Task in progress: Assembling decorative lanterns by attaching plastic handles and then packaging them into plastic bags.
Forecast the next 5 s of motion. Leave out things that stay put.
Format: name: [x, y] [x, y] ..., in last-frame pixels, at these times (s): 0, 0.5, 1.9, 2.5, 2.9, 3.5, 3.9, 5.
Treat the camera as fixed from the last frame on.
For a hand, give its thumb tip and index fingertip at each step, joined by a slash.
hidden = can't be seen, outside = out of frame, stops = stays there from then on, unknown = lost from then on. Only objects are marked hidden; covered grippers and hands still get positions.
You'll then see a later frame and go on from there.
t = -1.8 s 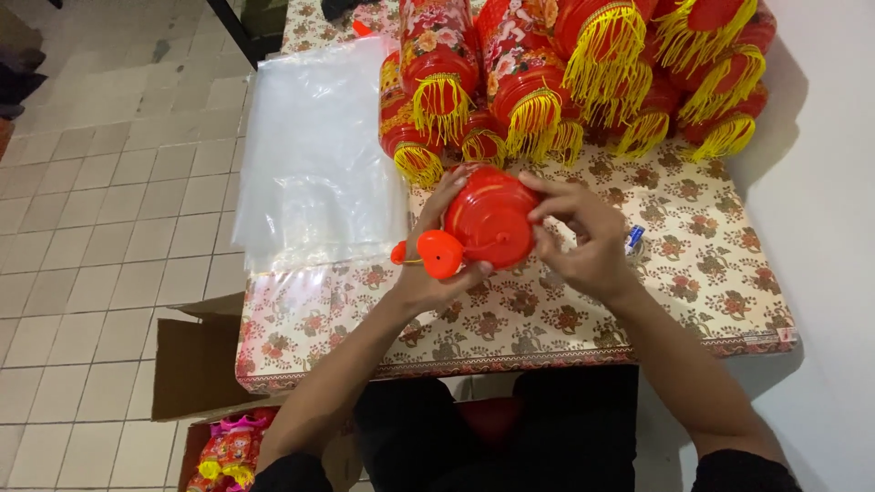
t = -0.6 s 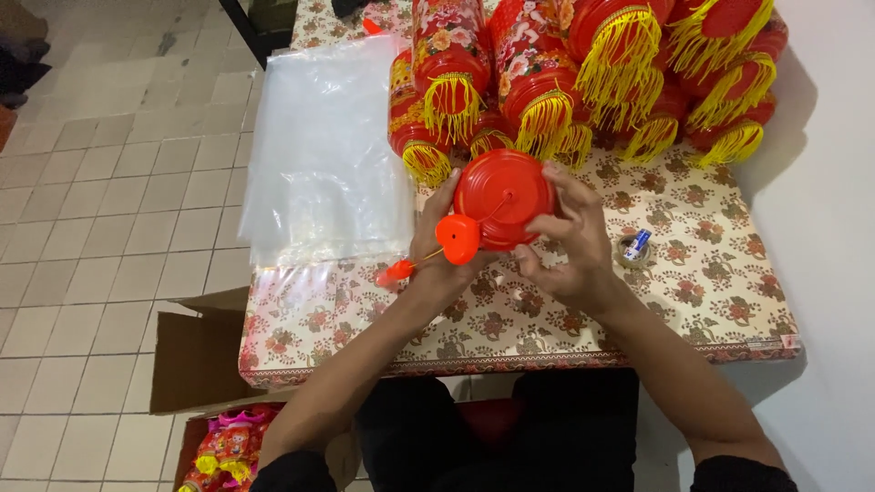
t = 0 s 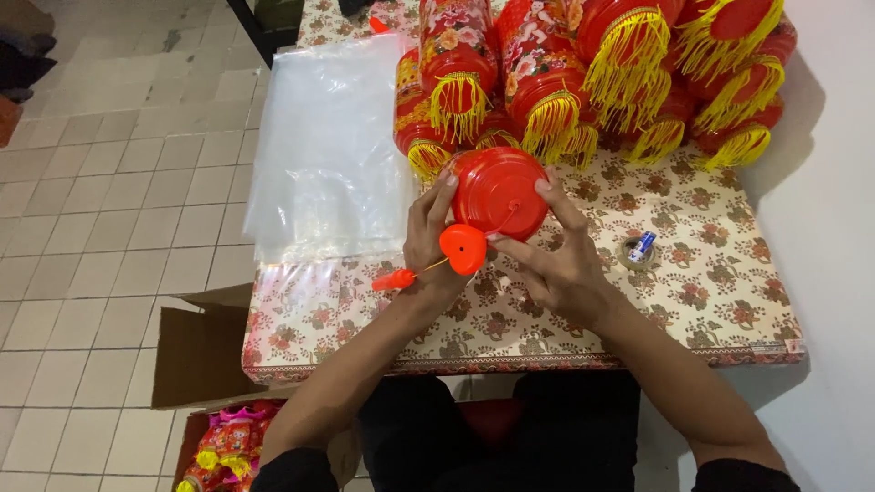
red decorative lantern with yellow fringe and handle: [495, 189] [488, 182] [501, 193] [481, 196] [469, 195] [499, 211] [488, 218] [485, 205]
left hand: [505, 232]/[454, 181] [506, 222]/[492, 184] [512, 240]/[450, 169] [444, 242]/[420, 161] [420, 210]/[458, 180] [428, 201]/[433, 222] [494, 327]/[512, 242] [496, 262]/[485, 209]
right hand: [518, 237]/[490, 240] [526, 259]/[534, 224] [559, 224]/[549, 185] [510, 283]/[538, 193] [538, 283]/[557, 235] [512, 274]/[545, 250] [516, 282]/[511, 241] [512, 268]/[513, 241]

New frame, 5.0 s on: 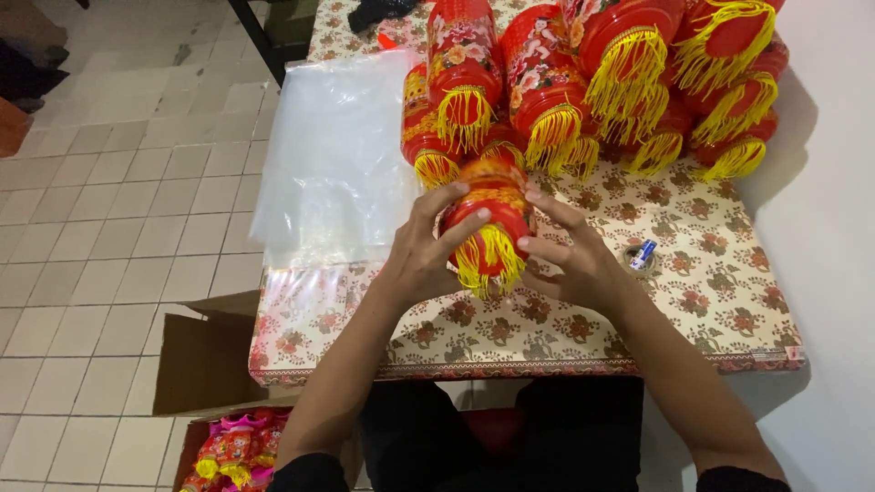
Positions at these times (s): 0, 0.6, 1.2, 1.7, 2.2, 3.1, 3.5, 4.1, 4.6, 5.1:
red decorative lantern with yellow fringe and handle: [489, 210] [493, 189] [504, 182] [498, 175] [491, 175] [495, 174] [491, 173] [492, 170] [496, 176] [475, 180]
left hand: [500, 266]/[490, 213] [500, 251]/[495, 221] [494, 244]/[501, 216] [488, 233]/[502, 222] [498, 233]/[493, 216] [504, 232]/[465, 218] [507, 239]/[456, 215] [499, 232]/[488, 212] [492, 230]/[507, 209] [496, 232]/[520, 221]
right hand: [515, 272]/[517, 244] [527, 256]/[532, 244] [520, 263]/[533, 225] [507, 261]/[525, 223] [502, 257]/[532, 212] [520, 237]/[511, 249] [515, 253]/[518, 224] [514, 266]/[498, 265] [528, 258]/[527, 248] [523, 264]/[538, 251]

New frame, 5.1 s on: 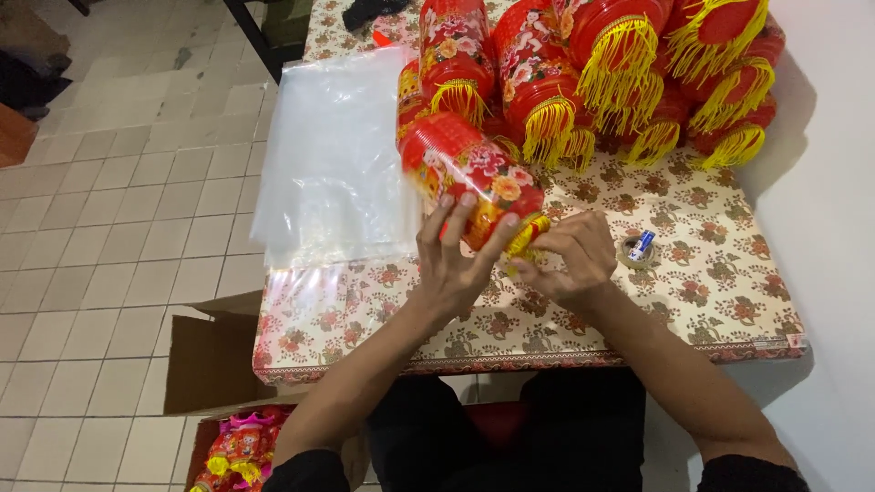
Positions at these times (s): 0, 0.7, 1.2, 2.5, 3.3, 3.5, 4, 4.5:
red decorative lantern with yellow fringe and handle: [469, 178] [442, 170] [427, 174] [429, 168] [426, 174] [433, 181] [419, 184] [428, 188]
left hand: [492, 229]/[515, 218] [493, 229]/[505, 204] [475, 215]/[501, 201] [481, 220]/[507, 205] [470, 211]/[497, 198] [484, 221]/[515, 209] [472, 215]/[502, 194] [484, 225]/[512, 207]
right hand: [519, 261]/[534, 247] [541, 242]/[548, 235] [531, 233]/[534, 231] [523, 227]/[534, 218] [499, 270]/[525, 243] [509, 242]/[531, 244] [542, 209]/[550, 212] [509, 238]/[524, 244]

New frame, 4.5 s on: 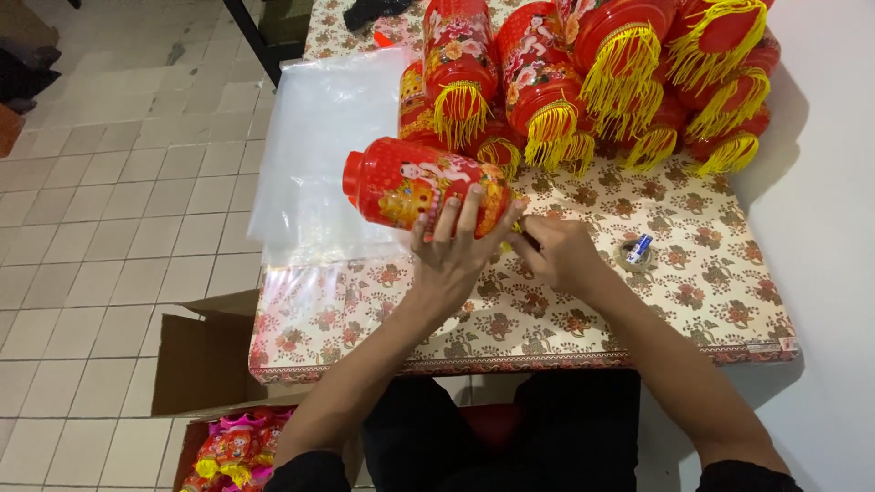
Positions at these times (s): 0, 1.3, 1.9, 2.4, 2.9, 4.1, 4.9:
red decorative lantern with yellow fringe and handle: [429, 189] [419, 202] [468, 201] [497, 179] [439, 175] [433, 177] [418, 177]
left hand: [484, 226]/[514, 208] [482, 237]/[505, 200] [499, 262]/[554, 270] [494, 248]/[453, 179] [475, 216]/[433, 183] [473, 224]/[398, 177] [450, 217]/[402, 181]
right hand: [509, 239]/[523, 246] [537, 206]/[541, 206] [534, 224]/[516, 190] [572, 185]/[517, 186] [530, 230]/[523, 263] [481, 258]/[507, 287] [485, 259]/[507, 279]

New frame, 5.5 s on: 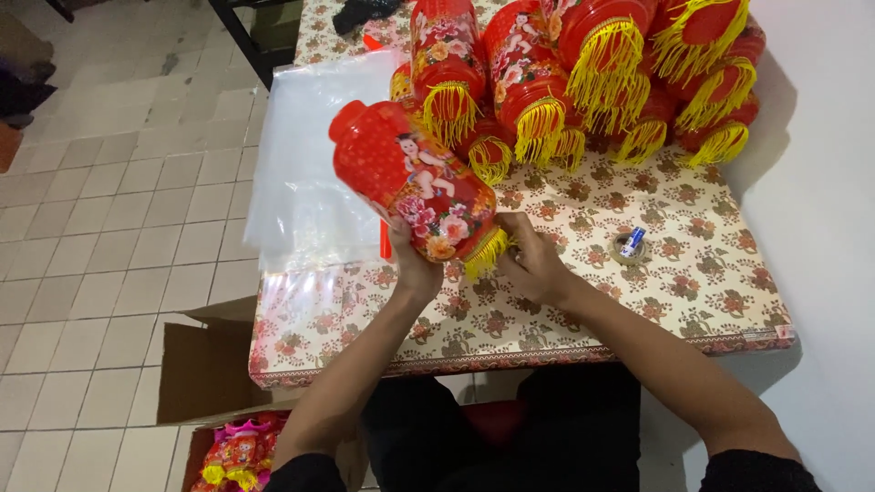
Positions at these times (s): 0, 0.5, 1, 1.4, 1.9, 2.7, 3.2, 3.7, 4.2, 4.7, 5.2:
red decorative lantern with yellow fringe and handle: [416, 180] [415, 183] [424, 189] [426, 190] [426, 189] [423, 207] [419, 210] [435, 190] [427, 194] [439, 198] [476, 221]
left hand: [394, 215]/[409, 189] [418, 220]/[407, 190] [445, 220]/[407, 205] [429, 246]/[407, 227] [438, 230]/[413, 205] [341, 204]/[399, 196] [357, 225]/[393, 191] [356, 229]/[393, 184] [367, 219]/[379, 186] [402, 230]/[392, 184] [444, 238]/[450, 175]
right hand: [489, 257]/[485, 227] [506, 247]/[508, 217] [492, 243]/[507, 222] [512, 233]/[513, 222] [509, 227]/[500, 212] [494, 264]/[517, 232] [490, 268]/[517, 218] [508, 240]/[534, 193] [500, 246]/[528, 187] [526, 247]/[543, 171] [534, 218]/[506, 179]

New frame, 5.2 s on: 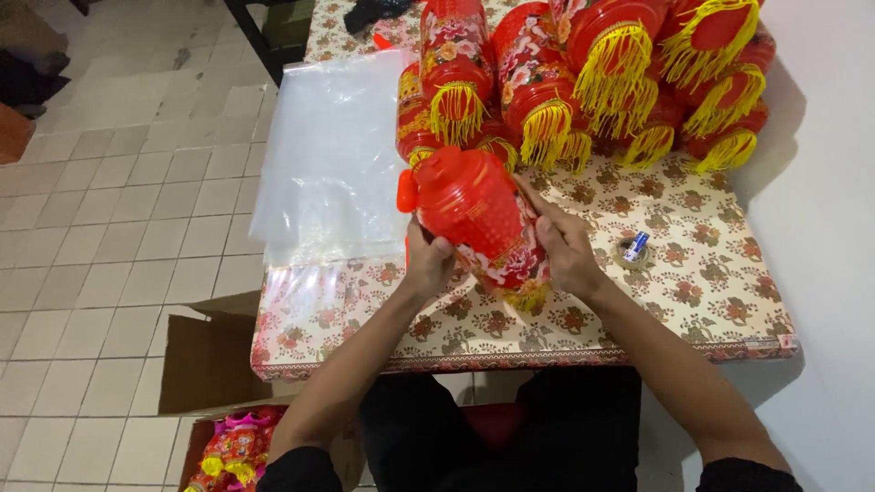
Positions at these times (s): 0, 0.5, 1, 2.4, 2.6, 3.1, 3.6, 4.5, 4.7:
red decorative lantern with yellow fringe and handle: [481, 223] [473, 214] [480, 207] [451, 212] [453, 212] [464, 204] [456, 204] [465, 207] [466, 208]
left hand: [448, 239]/[456, 177] [489, 240]/[449, 195] [505, 240]/[441, 167] [389, 202]/[454, 182] [390, 202]/[450, 179] [435, 227]/[457, 187] [419, 216]/[459, 194] [425, 205]/[471, 195] [429, 203]/[473, 196]
right hand: [539, 221]/[512, 182] [507, 234]/[509, 180] [499, 242]/[515, 179] [491, 272]/[491, 199] [502, 257]/[489, 198] [496, 277]/[518, 197] [519, 239]/[510, 197] [521, 247]/[504, 203] [514, 252]/[505, 203]

